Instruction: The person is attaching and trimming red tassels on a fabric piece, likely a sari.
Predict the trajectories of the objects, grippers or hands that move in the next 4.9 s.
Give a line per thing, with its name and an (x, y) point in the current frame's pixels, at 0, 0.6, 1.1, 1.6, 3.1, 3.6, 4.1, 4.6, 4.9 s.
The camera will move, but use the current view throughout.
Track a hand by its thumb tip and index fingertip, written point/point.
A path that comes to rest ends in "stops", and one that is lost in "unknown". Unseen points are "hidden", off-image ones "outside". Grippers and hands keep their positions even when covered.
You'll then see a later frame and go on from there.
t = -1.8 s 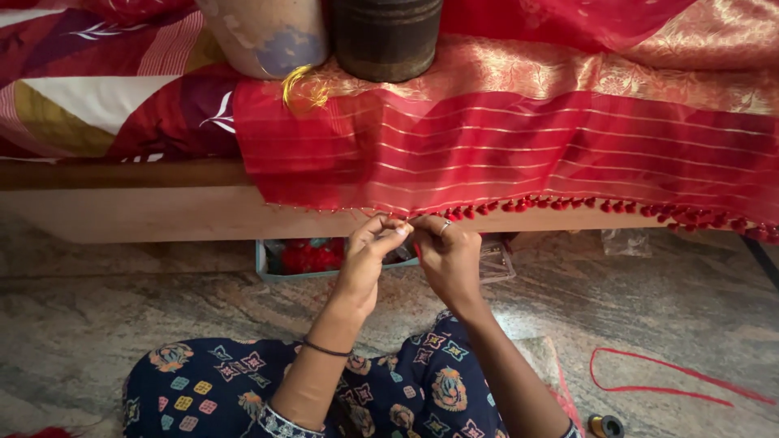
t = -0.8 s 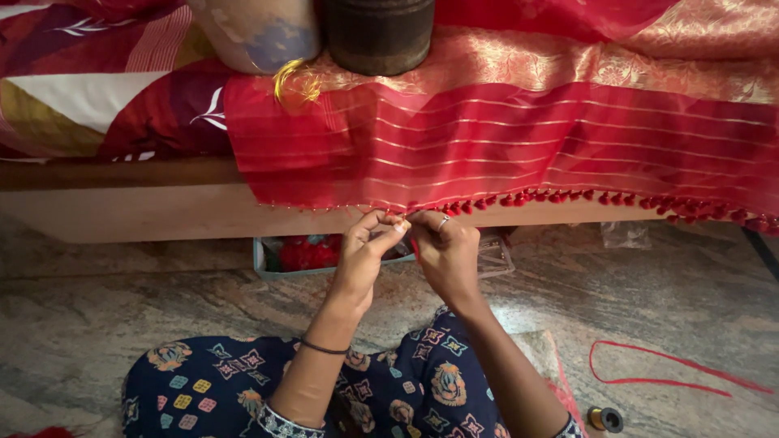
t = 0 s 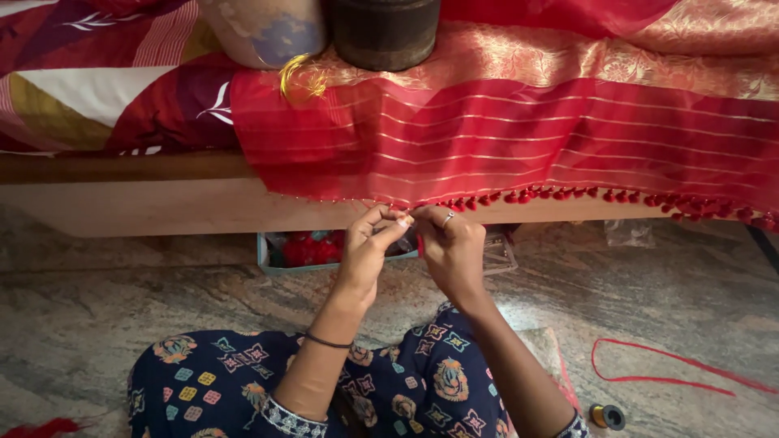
red thread bundle (tassel): (421, 243) (417, 243) (415, 262) (448, 279) (461, 264) hidden hidden hidden hidden
thin metal needle: hidden hidden hidden hidden (454, 221) (449, 227) (448, 235) stops
left hand: (404, 222)/(406, 222) (404, 223)/(406, 223) (408, 225)/(410, 225) (409, 214)/(407, 205) (405, 213)/(406, 209) (407, 227)/(411, 223) stops
right hand: (420, 217)/(415, 213) (419, 218)/(415, 212) (418, 227)/(416, 219) (443, 246)/(440, 240) (447, 216)/(442, 214) (431, 222)/(427, 221) stops

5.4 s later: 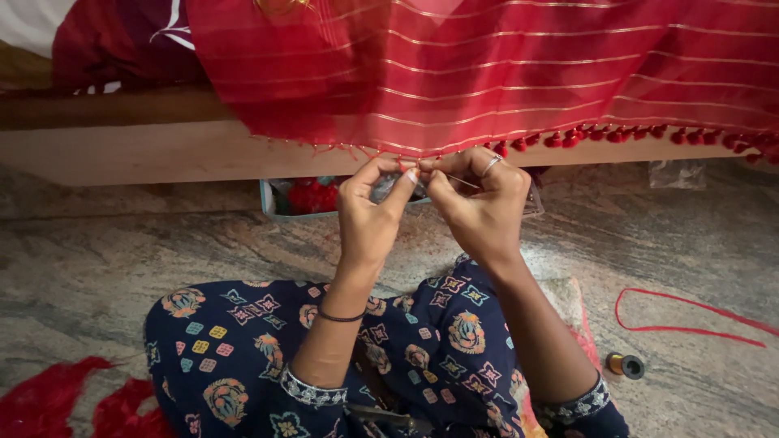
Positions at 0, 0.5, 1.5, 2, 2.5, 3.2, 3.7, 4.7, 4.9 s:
red thread bundle (tassel): hidden (471, 188) (440, 211) (444, 202) (441, 202) (443, 201) (449, 152) (449, 194) (433, 191)
thin metal needle: (460, 181) (417, 158) hidden hidden hidden (574, 400) (574, 400) (574, 400) hidden
left hand: (412, 172)/(414, 170) (416, 171)/(408, 171) (447, 166)/(461, 154) (439, 167)/(455, 168) (438, 166)/(465, 156) (442, 165)/(465, 163) (440, 172)/(458, 179) (442, 181)/(428, 179) (430, 183)/(415, 189)
right hand: (437, 171)/(434, 167) (439, 168)/(436, 157) (472, 142)/(467, 137) (475, 128)/(476, 126) (479, 130)/(476, 130) (464, 139)/(459, 130) (482, 75)/(476, 73) (461, 286)/(442, 269) (465, 203)/(453, 195)

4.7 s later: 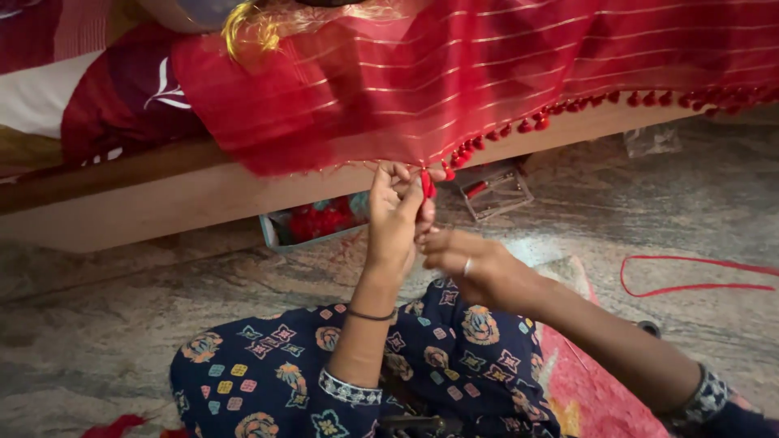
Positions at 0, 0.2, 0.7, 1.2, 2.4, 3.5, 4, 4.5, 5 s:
red thread bundle (tassel): (427, 189) (413, 188) (430, 181) (430, 179) (430, 181) (427, 198) (407, 178) (438, 196) (431, 173)
dark brown comb: hidden hidden hidden hidden hidden hidden hidden (400, 381) (383, 344)
left hand: (419, 177)/(406, 178) (409, 182)/(397, 189) (415, 174)/(420, 172) (421, 183)/(414, 184) (412, 169)/(426, 172) (416, 180)/(426, 169) (411, 183)/(423, 180) (432, 164)/(446, 166) (413, 141)/(434, 145)
right hand: (453, 273)/(432, 259) (445, 194)/(433, 189) (432, 194)/(420, 197) (432, 188)/(417, 192) (437, 189)/(426, 202) (455, 252)/(441, 238) (418, 168)/(407, 172) (437, 180)/(424, 180) (412, 370)/(410, 362)

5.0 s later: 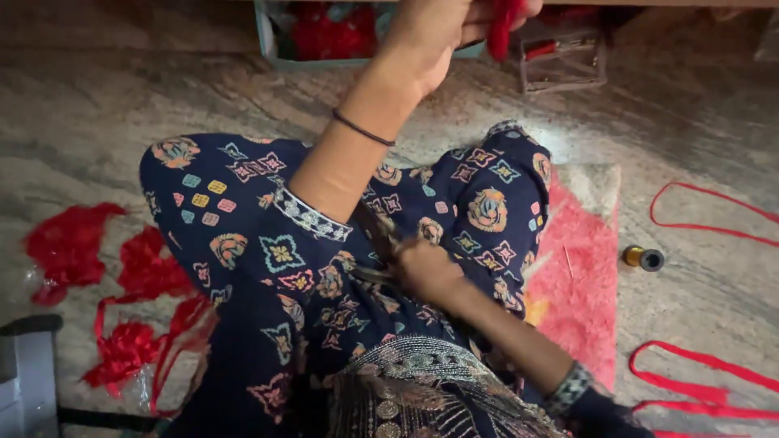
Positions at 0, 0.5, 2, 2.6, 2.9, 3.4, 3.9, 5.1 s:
red thread bundle (tassel): (502, 29) (493, 38) (489, 45) (486, 56) (492, 23) (478, 7) hidden outside
dark brown comb: (379, 231) (359, 231) (560, 99) (450, 249) stops
left hand: outside outside (492, 1)/(509, 5) (485, 50)/(488, 45) (474, 33)/(475, 3) (477, 10)/(483, 6) (472, 30)/(472, 16) (476, 6)/(482, 10)
right hand: (400, 262)/(399, 254) (393, 234)/(387, 215) (582, 101)/(555, 87) (510, 15)/(490, 18) (492, 27)/(473, 36) (498, 23)/(493, 5) outside unknown

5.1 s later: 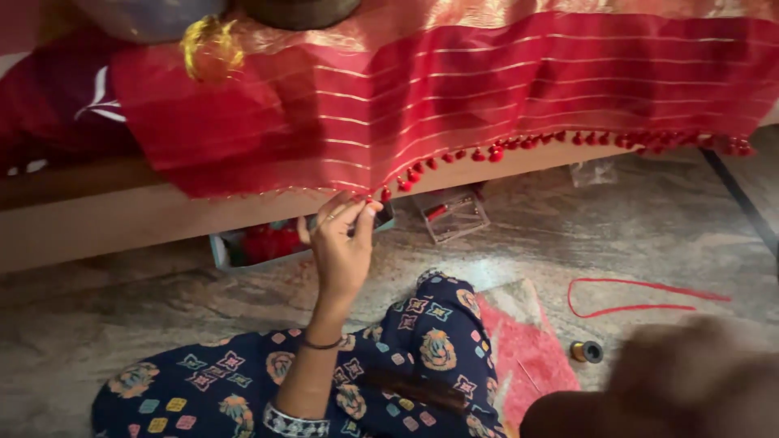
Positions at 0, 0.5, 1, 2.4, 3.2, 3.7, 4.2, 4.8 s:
red thread bundle (tassel): (369, 203) (374, 207) (376, 217) (375, 223) (374, 213) (364, 222) (358, 216) (363, 209)
gold thread strand: hidden hidden hidden hidden (380, 209) (340, 204) (365, 211) (354, 200)
left hand: (372, 208)/(378, 207) (378, 208)/(382, 207) (378, 204)/(383, 203) (375, 202)/(382, 204) (372, 208)/(378, 210) (363, 219)/(363, 216) (359, 221)/(368, 219) (363, 213)/(362, 207)

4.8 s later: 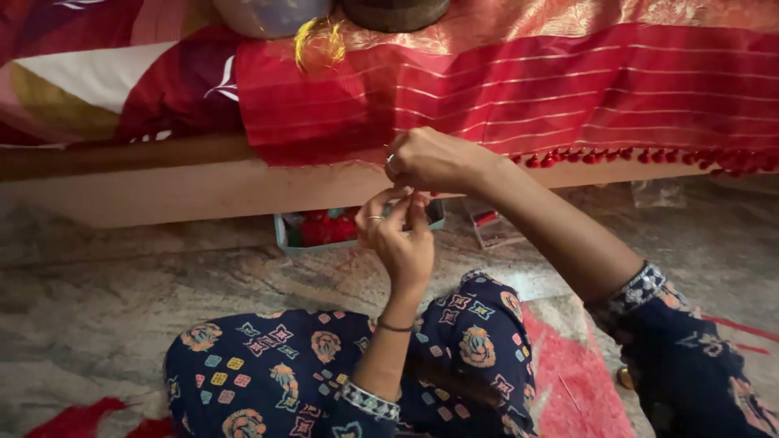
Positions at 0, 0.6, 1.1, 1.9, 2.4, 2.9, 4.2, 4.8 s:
red thread bundle (tassel): (420, 198) (417, 207) (421, 203) (421, 208) (430, 204) (432, 194) (447, 209) (440, 217)
gold thread strand: (411, 189) (425, 204) (440, 212) (427, 204) (439, 221) (440, 200) (444, 192) (435, 193)
left hand: (419, 202)/(419, 197) (418, 210)/(428, 212) (424, 207)/(423, 208) (421, 208)/(429, 211) (434, 206)/(426, 200) (434, 196)/(428, 202) (437, 190)/(436, 183) (429, 197)/(426, 193)
right hand: (408, 185)/(408, 179) (432, 210)/(427, 197) (455, 222)/(450, 215) (432, 212)/(427, 203) (450, 208)/(444, 196) (455, 192)/(456, 191) (461, 188)/(453, 192) (449, 198)/(446, 190)

